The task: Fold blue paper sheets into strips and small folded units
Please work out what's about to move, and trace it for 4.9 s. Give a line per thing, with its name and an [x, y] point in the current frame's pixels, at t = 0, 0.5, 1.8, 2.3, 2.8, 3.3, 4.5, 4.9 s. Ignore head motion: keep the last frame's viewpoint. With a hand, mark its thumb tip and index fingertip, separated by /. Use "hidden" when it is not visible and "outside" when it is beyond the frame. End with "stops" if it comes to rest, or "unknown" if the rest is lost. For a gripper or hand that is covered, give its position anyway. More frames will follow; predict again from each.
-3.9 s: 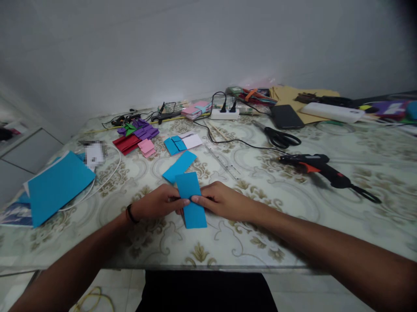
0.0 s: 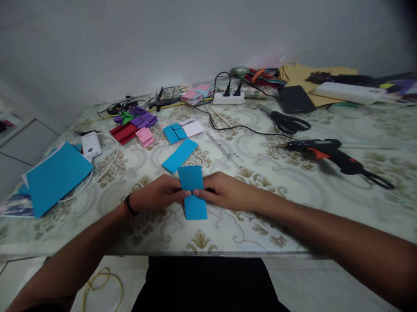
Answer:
folded blue paper sheet: [193, 192] [193, 192] [192, 192] [193, 181] [191, 168] [182, 159] [186, 179] [188, 189]
left hand: [191, 194]/[184, 203] [191, 193]/[182, 204] [190, 192]/[183, 203] [189, 189]/[178, 196] [184, 176]/[175, 185] [185, 173]/[179, 178] [188, 181]/[178, 187] [187, 179]/[175, 192]
right hand: [192, 194]/[200, 202] [192, 194]/[196, 201] [192, 190]/[197, 202] [193, 181]/[204, 193] [194, 178]/[208, 188] [200, 174]/[190, 156] [195, 174]/[203, 187] [194, 184]/[210, 192]

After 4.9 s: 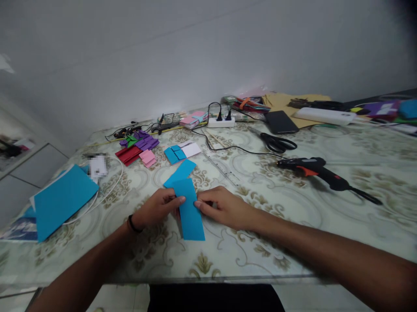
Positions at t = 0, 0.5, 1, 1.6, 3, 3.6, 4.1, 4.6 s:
folded blue paper sheet: [189, 209] [191, 216] [190, 221] [189, 227] [185, 210] stops
left hand: [188, 199]/[177, 212] [189, 204]/[180, 216] [190, 208]/[180, 218] [191, 211]/[183, 221] unknown
right hand: [194, 204]/[209, 212] [193, 203]/[210, 212] [193, 202]/[209, 211] [194, 200]/[211, 212] [196, 187]/[201, 202] [194, 201]/[194, 206] [193, 214]/[188, 204] [192, 206]/[186, 200]

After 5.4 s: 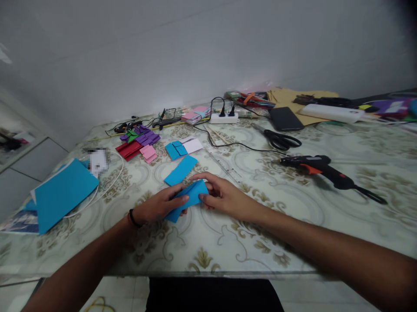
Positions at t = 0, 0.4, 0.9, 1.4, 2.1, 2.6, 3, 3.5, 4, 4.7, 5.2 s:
left hand: [192, 197]/[191, 197] [192, 198]/[191, 196] [190, 194]/[186, 198] [188, 192]/[189, 188] [187, 191]/[188, 185] [184, 190]/[188, 181] [184, 191]/[188, 190] [186, 190]/[188, 186] unknown
right hand: [199, 200]/[189, 182] [199, 196]/[189, 177] [199, 197]/[185, 174] [203, 198]/[183, 191] [198, 201]/[183, 195] [195, 202]/[182, 192] [197, 199]/[184, 201] [194, 215]/[182, 209] [193, 217]/[192, 216] [194, 203]/[203, 207] [194, 203]/[202, 207]

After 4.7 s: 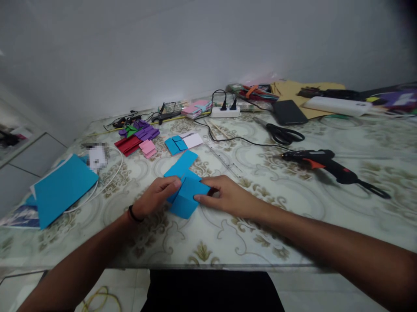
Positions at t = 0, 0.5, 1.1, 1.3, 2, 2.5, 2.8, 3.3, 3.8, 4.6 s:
left hand: [183, 181]/[168, 193] [190, 191]/[175, 200] [188, 189]/[177, 200] [189, 191]/[174, 200] [188, 190]/[173, 199] [184, 184]/[172, 194] [184, 182]/[174, 194] [185, 184]/[174, 196] [188, 187]/[176, 199] [188, 189]/[176, 200]
right hand: [194, 198]/[203, 202] [194, 198]/[202, 202] [194, 193]/[207, 199] [194, 193]/[207, 199] [195, 189]/[194, 172] [194, 189]/[196, 183] [193, 196]/[199, 189] [193, 199]/[200, 190] [192, 210]/[189, 191] [192, 216]/[190, 194]

